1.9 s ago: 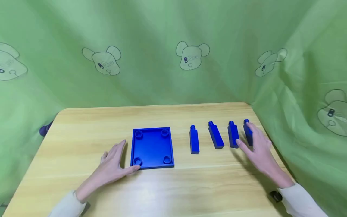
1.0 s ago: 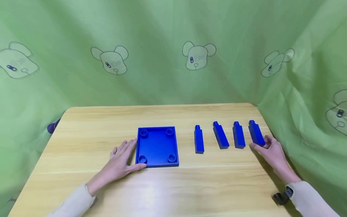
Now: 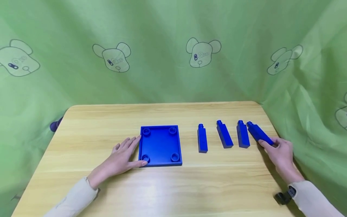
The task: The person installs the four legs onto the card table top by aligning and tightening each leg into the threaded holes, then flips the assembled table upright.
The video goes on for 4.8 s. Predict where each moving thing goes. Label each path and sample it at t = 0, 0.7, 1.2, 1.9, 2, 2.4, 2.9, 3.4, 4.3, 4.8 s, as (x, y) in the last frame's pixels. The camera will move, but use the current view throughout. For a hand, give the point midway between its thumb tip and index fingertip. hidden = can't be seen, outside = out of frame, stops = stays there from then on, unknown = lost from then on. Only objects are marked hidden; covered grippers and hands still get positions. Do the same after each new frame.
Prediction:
blue plastic table leg: (260, 134) (273, 131) (272, 127) (228, 122) (223, 120) (203, 116) (183, 116) (161, 120) (144, 125) (143, 124)
right hand: (269, 141) (285, 131) (283, 125) (239, 120) (234, 118) (216, 111) (195, 111) (171, 114) (155, 119) (153, 121)

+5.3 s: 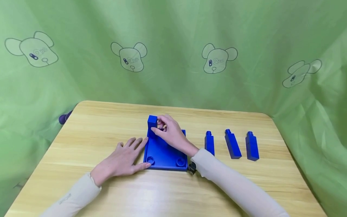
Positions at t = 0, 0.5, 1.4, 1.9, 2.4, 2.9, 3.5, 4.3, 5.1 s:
right hand: (163, 126) (161, 126) (163, 126) (162, 126) (162, 125) (162, 125) (161, 125) (174, 123) (215, 126)

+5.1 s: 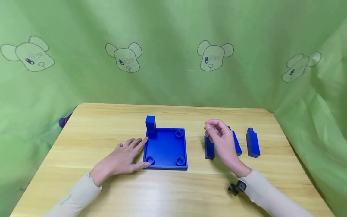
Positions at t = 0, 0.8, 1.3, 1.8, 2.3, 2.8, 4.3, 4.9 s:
blue plastic table leg: (253, 143) (253, 143) (253, 143) (252, 141) (253, 142) (261, 141) (239, 139) (214, 133)
right hand: (214, 124) (248, 133) (264, 143) (263, 146) (266, 150) (274, 147) (252, 132) (228, 126)

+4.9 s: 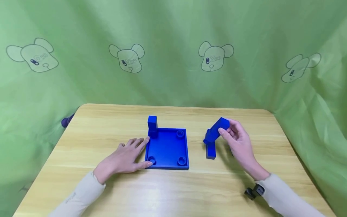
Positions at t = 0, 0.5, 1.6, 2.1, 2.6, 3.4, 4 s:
blue plastic table leg: (216, 131) (199, 126) (183, 125) stops
right hand: (229, 125) (212, 120) (194, 120) (191, 124) stops

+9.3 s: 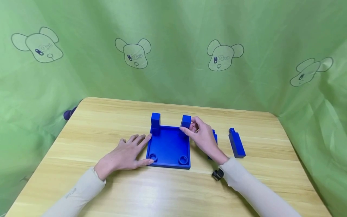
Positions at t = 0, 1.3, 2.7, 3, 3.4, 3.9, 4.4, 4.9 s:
blue plastic table leg: (237, 143) (237, 143) (239, 142) (241, 141) (243, 139) (245, 139) (247, 139) (241, 138)
right hand: (193, 126) (224, 131) (249, 149) (250, 150) (256, 144) (258, 138) (256, 134) (249, 133)

